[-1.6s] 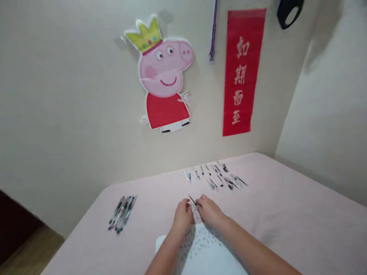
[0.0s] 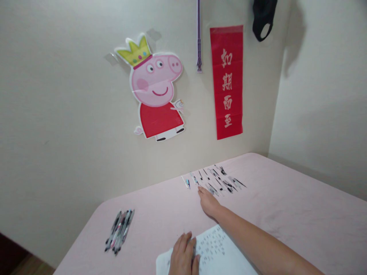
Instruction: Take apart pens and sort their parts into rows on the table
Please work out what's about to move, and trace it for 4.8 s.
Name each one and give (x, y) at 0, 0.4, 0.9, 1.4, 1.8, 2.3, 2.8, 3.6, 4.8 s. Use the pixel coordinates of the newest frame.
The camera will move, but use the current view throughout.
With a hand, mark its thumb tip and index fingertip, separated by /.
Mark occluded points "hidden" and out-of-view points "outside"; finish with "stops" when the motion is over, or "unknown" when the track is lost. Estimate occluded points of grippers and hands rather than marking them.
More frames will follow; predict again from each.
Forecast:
left hand: (194, 254)/(194, 239) (194, 254)/(194, 239) (194, 255)/(195, 238) (194, 258)/(195, 241) (193, 259)/(194, 242) (192, 258)/(194, 242) (193, 260)/(196, 241) (191, 264)/(195, 239) (129, 225)/(131, 222)
right hand: (202, 196)/(197, 190) (202, 196)/(196, 191) (187, 222)/(184, 214) (212, 193)/(208, 193) (209, 190)/(206, 191) (205, 188)/(202, 189) (191, 221)/(187, 222) (188, 231)/(184, 235) (189, 232)/(183, 235)

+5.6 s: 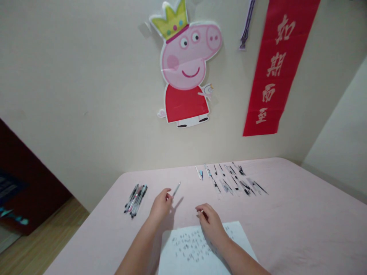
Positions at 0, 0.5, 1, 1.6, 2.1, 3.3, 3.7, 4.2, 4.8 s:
translucent gray pen barrel: (175, 192) (199, 208) (197, 211) (198, 215) (196, 211) stops
left hand: (170, 197)/(172, 191) (200, 217)/(198, 217) (198, 213)/(197, 222) (198, 215)/(198, 226) (197, 216)/(195, 219) (190, 213)/(192, 214) stops
right hand: (199, 213)/(195, 211) (203, 202)/(202, 208) (200, 205)/(198, 207) (199, 207)/(202, 211) (200, 206)/(200, 208) (198, 209)/(199, 206) (199, 209)/(200, 214) (199, 206)/(202, 213) (199, 209)/(199, 205)

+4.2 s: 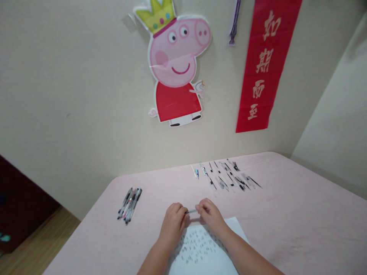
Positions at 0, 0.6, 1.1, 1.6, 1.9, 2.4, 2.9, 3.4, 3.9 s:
translucent gray pen barrel: (193, 211) (194, 208) (194, 207) (196, 204) (198, 203) (201, 201) (197, 207) stops
left hand: (187, 214)/(189, 216) (186, 213)/(188, 215) (186, 214)/(189, 212) (183, 213)/(186, 211) (181, 211)/(185, 212) (179, 210)/(182, 213) (180, 212)/(183, 214) (175, 212)/(181, 212) (172, 210)/(178, 209)
right hand: (196, 206)/(199, 213) (196, 209)/(196, 205) (199, 205)/(198, 206) (200, 202)/(201, 202) (202, 201)/(202, 201) (203, 202)/(203, 200) (199, 209)/(197, 207) (201, 207)/(199, 206) (202, 206)/(201, 205)

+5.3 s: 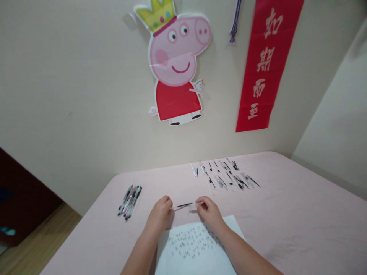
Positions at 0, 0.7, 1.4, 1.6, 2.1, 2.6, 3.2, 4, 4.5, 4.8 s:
translucent gray pen barrel: (197, 203) (196, 204) (194, 203) (196, 201) (191, 208) (192, 206) (193, 205) (190, 196) (187, 204) (186, 205)
left hand: (167, 210)/(172, 211) (168, 208)/(174, 208) (177, 212)/(182, 214) (180, 216)/(184, 217) (180, 221)/(182, 222) (181, 219)/(187, 224) (179, 229)/(182, 222) (181, 226)/(184, 229) (180, 223)/(182, 226) (179, 222)/(182, 226)
right hand: (198, 206)/(196, 204) (199, 206)/(196, 204) (199, 202)/(197, 201) (199, 202)/(197, 200) (196, 211)/(191, 209) (198, 207)/(194, 205) (199, 207)/(195, 205) (193, 197)/(190, 196) (192, 205)/(187, 204) (192, 207)/(188, 208)

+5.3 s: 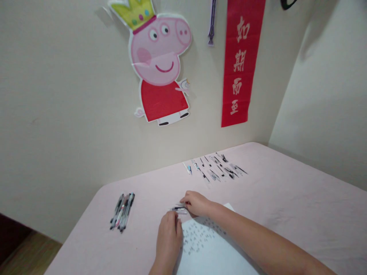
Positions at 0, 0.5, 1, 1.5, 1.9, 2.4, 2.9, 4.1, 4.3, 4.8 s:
translucent gray pen barrel: (181, 205) (180, 207) hidden hidden hidden hidden hidden hidden hidden (198, 182)
thin black pen refill: (180, 208) (180, 209) hidden hidden hidden hidden hidden (192, 170) stops
left hand: (176, 220)/(180, 220) (174, 221)/(179, 221) (172, 222)/(177, 223) (175, 226)/(180, 226) (175, 225)/(181, 226) (184, 225)/(187, 220) (184, 229)/(188, 226) (183, 230)/(185, 228) stops
right hand: (186, 204)/(180, 205) (180, 220)/(178, 200) (179, 214)/(170, 206) (178, 217)/(169, 209) (178, 219)/(168, 212) (179, 211)/(174, 199) (191, 195)/(182, 188) (196, 185)/(192, 178) (196, 185)/(192, 177) (186, 226)/(180, 226)

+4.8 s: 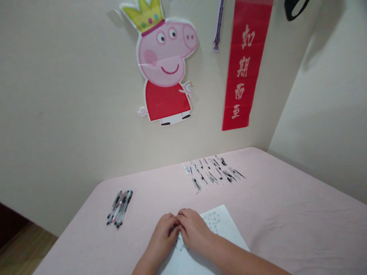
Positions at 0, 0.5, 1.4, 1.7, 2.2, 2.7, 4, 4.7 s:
clear pen with black end: hidden hidden hidden hidden hidden (174, 199) (172, 214) (167, 216)
left hand: (178, 228)/(182, 230) (178, 228)/(182, 229) (119, 208)/(122, 206) (125, 207)/(119, 210) (123, 206)/(122, 209) (173, 204)/(174, 205) (180, 213)/(183, 215) (175, 210)/(176, 213)
right hand: (181, 226)/(176, 226) (186, 223)/(178, 227) (188, 222)/(180, 226) (184, 217)/(181, 225) (185, 220)/(180, 225) (191, 203)/(185, 199) (185, 209)/(185, 210) (187, 207)/(183, 215)

